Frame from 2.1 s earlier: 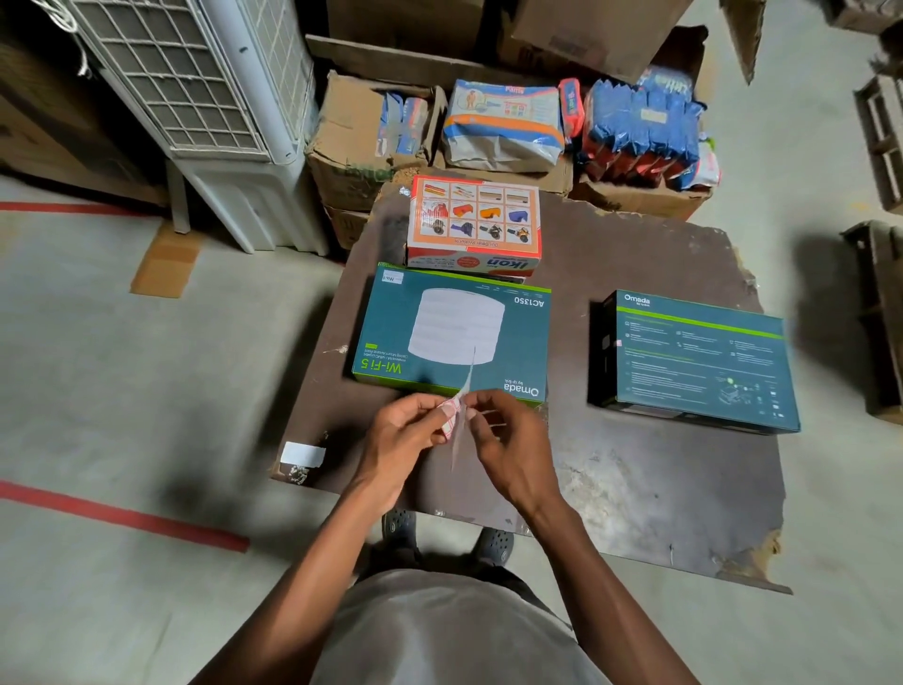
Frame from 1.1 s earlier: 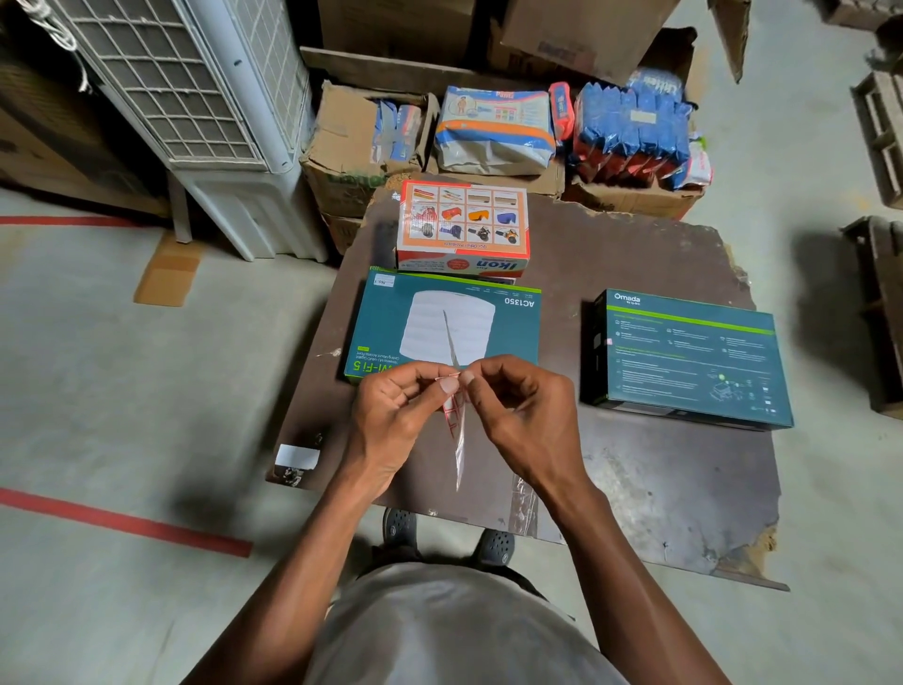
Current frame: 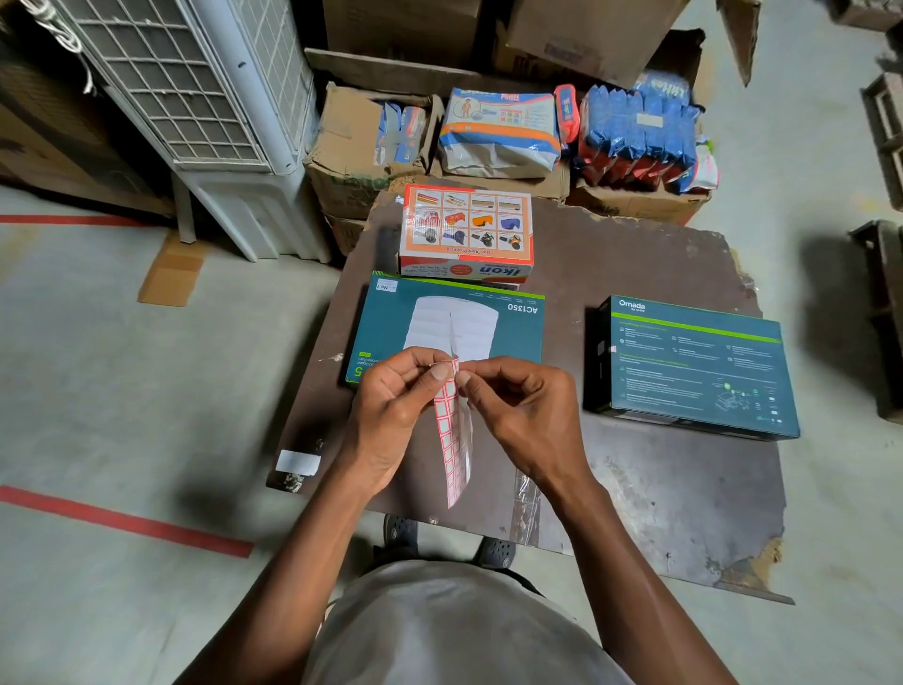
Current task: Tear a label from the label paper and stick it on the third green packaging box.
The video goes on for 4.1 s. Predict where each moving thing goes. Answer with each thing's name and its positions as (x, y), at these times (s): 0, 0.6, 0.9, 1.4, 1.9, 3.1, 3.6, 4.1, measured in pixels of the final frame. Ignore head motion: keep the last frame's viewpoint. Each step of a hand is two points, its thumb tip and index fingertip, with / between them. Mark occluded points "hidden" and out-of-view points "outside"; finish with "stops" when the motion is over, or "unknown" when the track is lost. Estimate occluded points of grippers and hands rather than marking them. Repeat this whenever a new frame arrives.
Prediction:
sheet of red and white labels: (451, 417) (449, 379) (438, 375) (432, 359) (429, 360) (422, 447) (426, 458) (426, 458)
small red and white label: hidden hidden hidden hidden (453, 360) (457, 426) (482, 396) (506, 375)
left hand: (449, 369)/(459, 362) (454, 355)/(456, 348) (449, 356)/(444, 346) (443, 363)/(449, 357) (448, 363)/(452, 353) (380, 459)/(386, 448) (376, 412)/(350, 400) (383, 362)/(367, 364)
right hand: (464, 374)/(458, 367) (467, 360)/(460, 357) (458, 361)/(452, 360) (454, 370)/(454, 362) (461, 366)/(456, 370) (460, 424)/(460, 434) (479, 395)/(488, 405) (504, 383)/(508, 387)

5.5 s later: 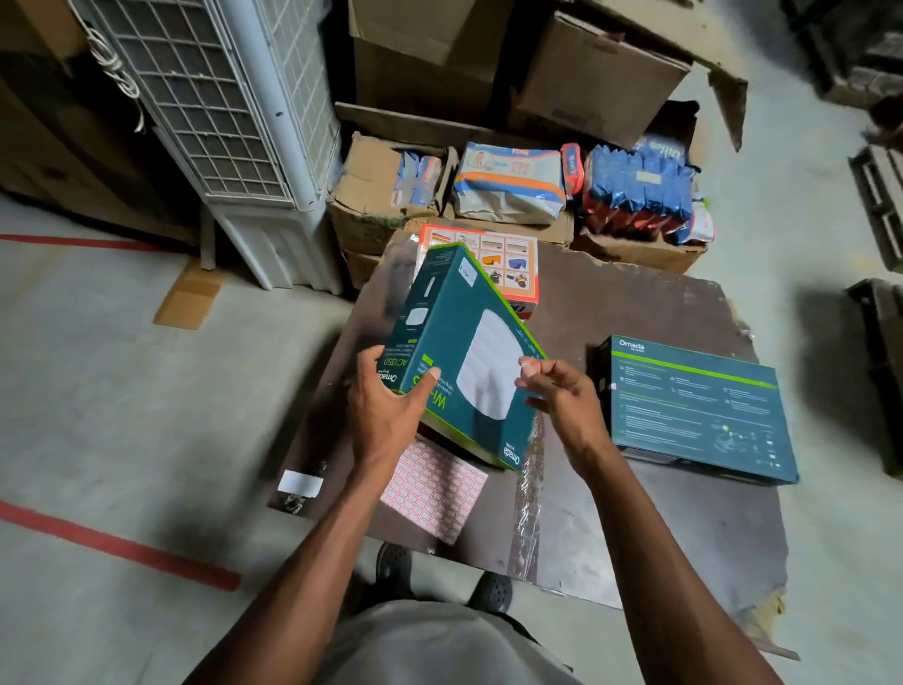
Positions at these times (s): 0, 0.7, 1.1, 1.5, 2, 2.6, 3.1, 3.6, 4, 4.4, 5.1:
green Omada Wi-Fi box: (463, 356) (562, 364) (594, 400) (619, 420) (608, 415) (599, 417) (601, 417) (605, 414) (601, 404) (588, 395) (583, 388)
small red and white label: (526, 367) (554, 351) (592, 391) (611, 402) (592, 392) (580, 394) (580, 395) (587, 396) (575, 387) (566, 379) (559, 369)
left hand: (434, 371)/(391, 356) (516, 414)/(506, 345) (565, 450)/(554, 370) (577, 478)/(568, 396) (574, 477)/(567, 397) (575, 477)/(563, 396) (575, 477)/(563, 392) (576, 478)/(575, 387) (575, 464)/(565, 383) (567, 448)/(546, 372) (561, 444)/(544, 367)
right hand: (524, 373)/(522, 377) (537, 386)/(533, 365) (597, 402)/(597, 407) (610, 399)/(614, 418) (600, 387)/(603, 407) (585, 392)/(595, 407) (583, 390)/(603, 411) (579, 393)/(610, 409) (588, 411)/(576, 391) (587, 403)/(572, 385) (580, 385)/(566, 371)

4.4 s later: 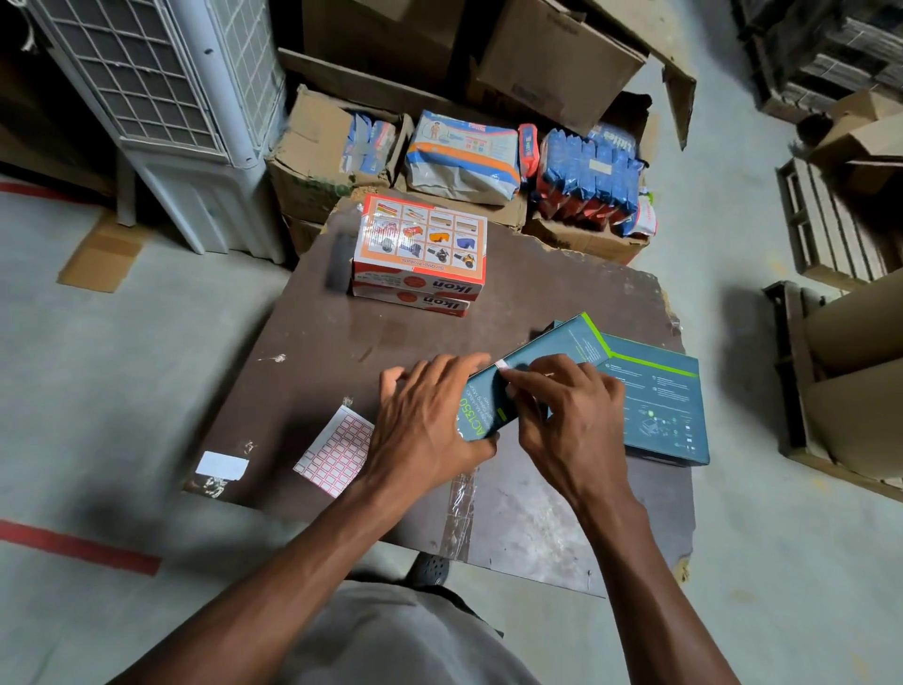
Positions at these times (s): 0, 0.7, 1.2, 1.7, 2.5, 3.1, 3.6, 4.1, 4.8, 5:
green Omada Wi-Fi box: (519, 381) (513, 373) (503, 358) (454, 353) (408, 370) (403, 361) stops
small red and white label: (501, 364) (495, 354) (495, 328) hidden hidden hidden hidden hidden hidden hidden
left hand: (497, 434)/(482, 356) (493, 429)/(480, 351) (481, 396)/(486, 317) (444, 330)/(424, 272) (318, 362)/(320, 352) (351, 377)/(310, 330) (373, 389)/(356, 336) (345, 418)/(346, 397) (322, 481)/(312, 456) (329, 496)/(314, 464)
right hand: (520, 389)/(506, 371) (514, 371)/(502, 356) (498, 365)/(490, 347) (488, 424)/(496, 423) (472, 402)/(496, 380) (453, 395)/(483, 373) (420, 392)/(455, 359) (414, 422)/(413, 409) (380, 519)/(392, 473) (389, 526)/(397, 479)

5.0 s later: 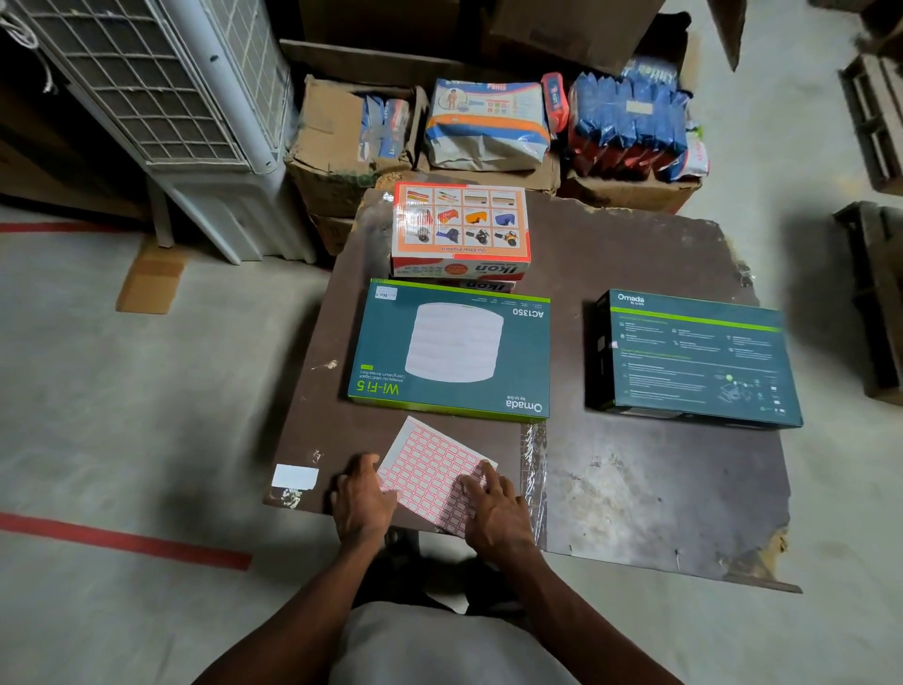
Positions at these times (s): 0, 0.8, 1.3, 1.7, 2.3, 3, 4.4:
sheet of red and white labels: (436, 473) (438, 478) (441, 474) (424, 438) (458, 423) (457, 435) (452, 451)
small red and white label: hidden hidden hidden hidden hidden (452, 393) (482, 408)
left hand: (400, 497)/(380, 467) (401, 501)/(381, 467) (400, 485)/(392, 459) (418, 424)/(406, 402) (452, 402)/(445, 383) (458, 399)/(440, 371) (411, 462)/(423, 438)
right hand: (464, 523)/(465, 474) (467, 523)/(468, 478) (466, 497)/(463, 460) (454, 423)/(445, 416) (466, 396)/(463, 397) (464, 393)/(455, 391) (492, 408)/(485, 409)

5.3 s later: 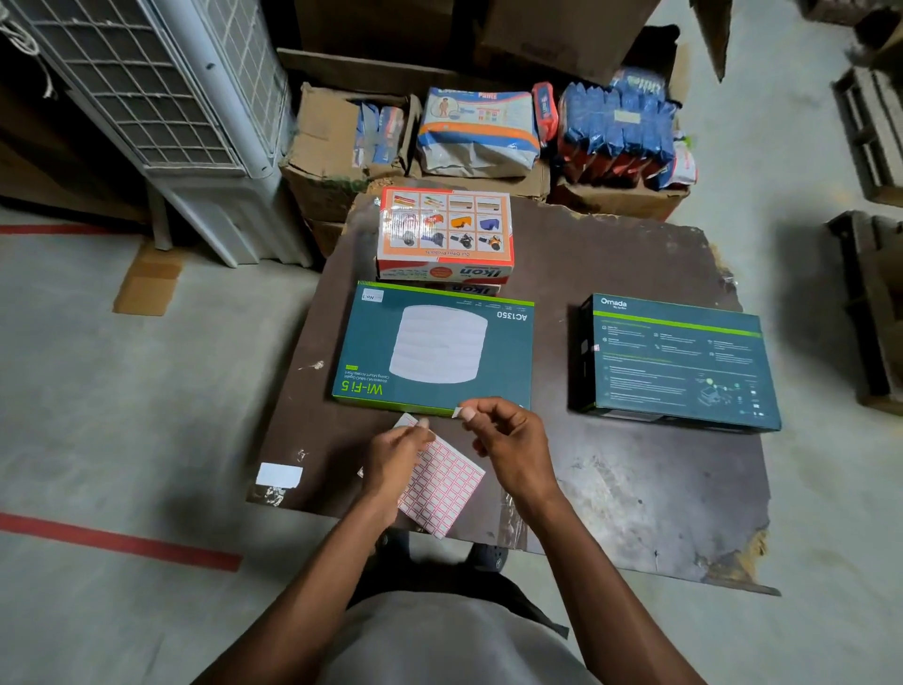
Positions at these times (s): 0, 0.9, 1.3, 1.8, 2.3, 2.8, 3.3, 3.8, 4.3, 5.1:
green Omada Wi-Fi box: (436, 349) (436, 349) (436, 349) (439, 348) (439, 347) (446, 311) (422, 319) (384, 317) (359, 322) (361, 319)
small red and white label: (459, 411) (478, 404) (481, 400) (515, 385) (523, 349) (521, 281) (453, 306) (399, 306) (397, 296) (379, 297)
left hand: (424, 423)/(434, 441) (471, 399)/(474, 404) (476, 397)/(481, 401) (450, 376)/(430, 348) (425, 385)/(384, 331) (437, 371)/(387, 341) (446, 194)/(437, 165) (416, 220)/(422, 212) (388, 235)/(371, 201) (394, 273)/(357, 199)
right hand: (467, 410)/(460, 408) (490, 404)/(485, 403) (488, 402)/(481, 406) (509, 385)/(516, 389) (480, 395)/(524, 351) (495, 334)/(531, 281) (449, 356)/(469, 305) (383, 344)/(401, 310) (401, 304)/(391, 305) (385, 298)/(386, 312)

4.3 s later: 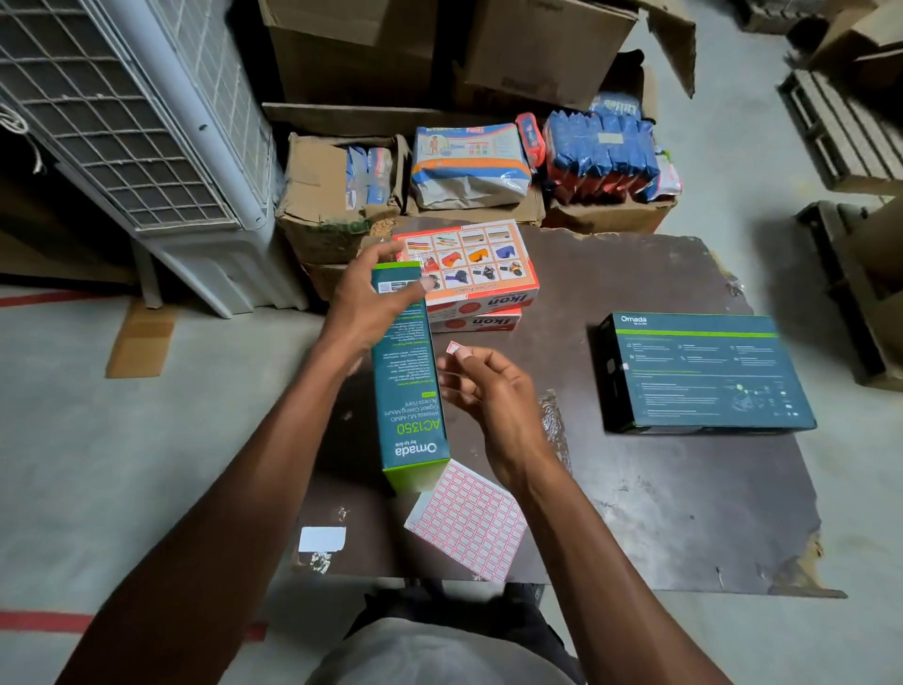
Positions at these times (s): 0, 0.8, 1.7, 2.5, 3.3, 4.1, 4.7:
green Omada Wi-Fi box: (408, 374) (411, 373) (411, 372) (406, 374) (406, 377) (455, 383) (507, 375)
small red and white label: (453, 347) (436, 350) (432, 351) (426, 350) (431, 351) hidden hidden
left hand: (433, 286)/(409, 252) (443, 323)/(397, 253) (442, 321)/(395, 251) (439, 319)/(393, 249) (430, 315)/(429, 278) (382, 370)/(393, 356) (415, 403)/(410, 418)
right hand: (458, 355)/(447, 357) (441, 350)/(445, 365) (441, 351)/(445, 364) (403, 387)/(423, 358) (405, 400)/(421, 353) (461, 378)/(522, 327) (592, 358)/(629, 316)

